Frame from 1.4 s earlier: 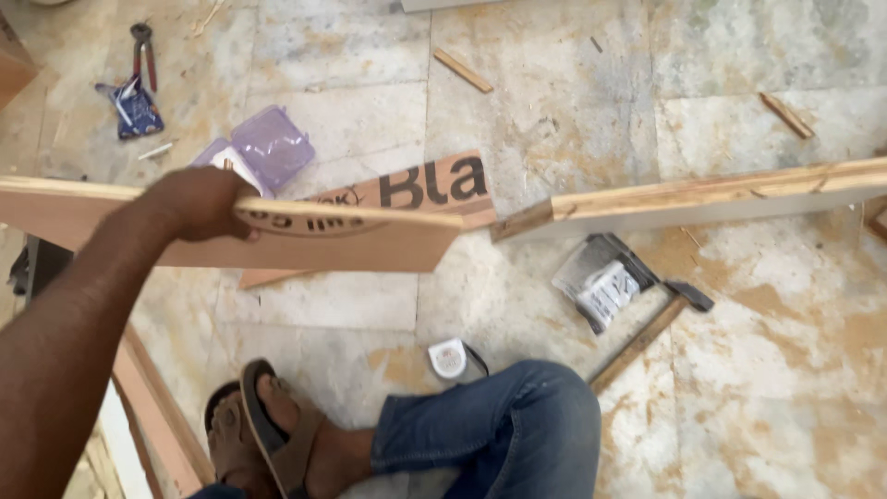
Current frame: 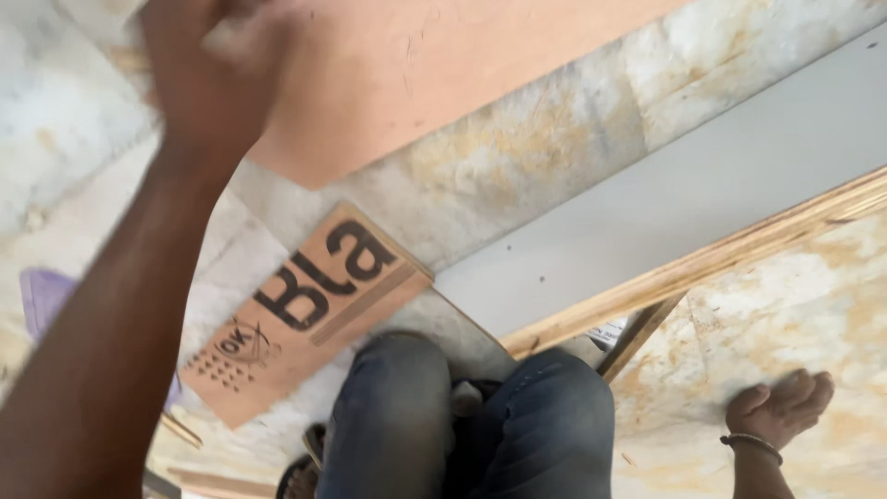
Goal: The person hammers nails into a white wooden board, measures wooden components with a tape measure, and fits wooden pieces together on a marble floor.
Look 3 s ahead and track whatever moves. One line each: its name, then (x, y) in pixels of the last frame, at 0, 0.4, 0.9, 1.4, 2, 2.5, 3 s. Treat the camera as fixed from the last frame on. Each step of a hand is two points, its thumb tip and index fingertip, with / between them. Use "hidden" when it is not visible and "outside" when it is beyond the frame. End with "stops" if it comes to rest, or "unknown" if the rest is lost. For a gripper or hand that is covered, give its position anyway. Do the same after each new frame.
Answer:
angle-cut plywood piece with round stamp: (464, 62) (513, 163) stops
left hand: (262, 32)/(246, 26) (167, 151)/(146, 156) (188, 160)/(157, 162) (203, 158)/(177, 163) (200, 171)/(178, 163) (179, 176)/(163, 169) (182, 179)/(169, 176)
right hand: (762, 374)/(815, 373) (773, 290)/(824, 267) outside outside outside outside outside

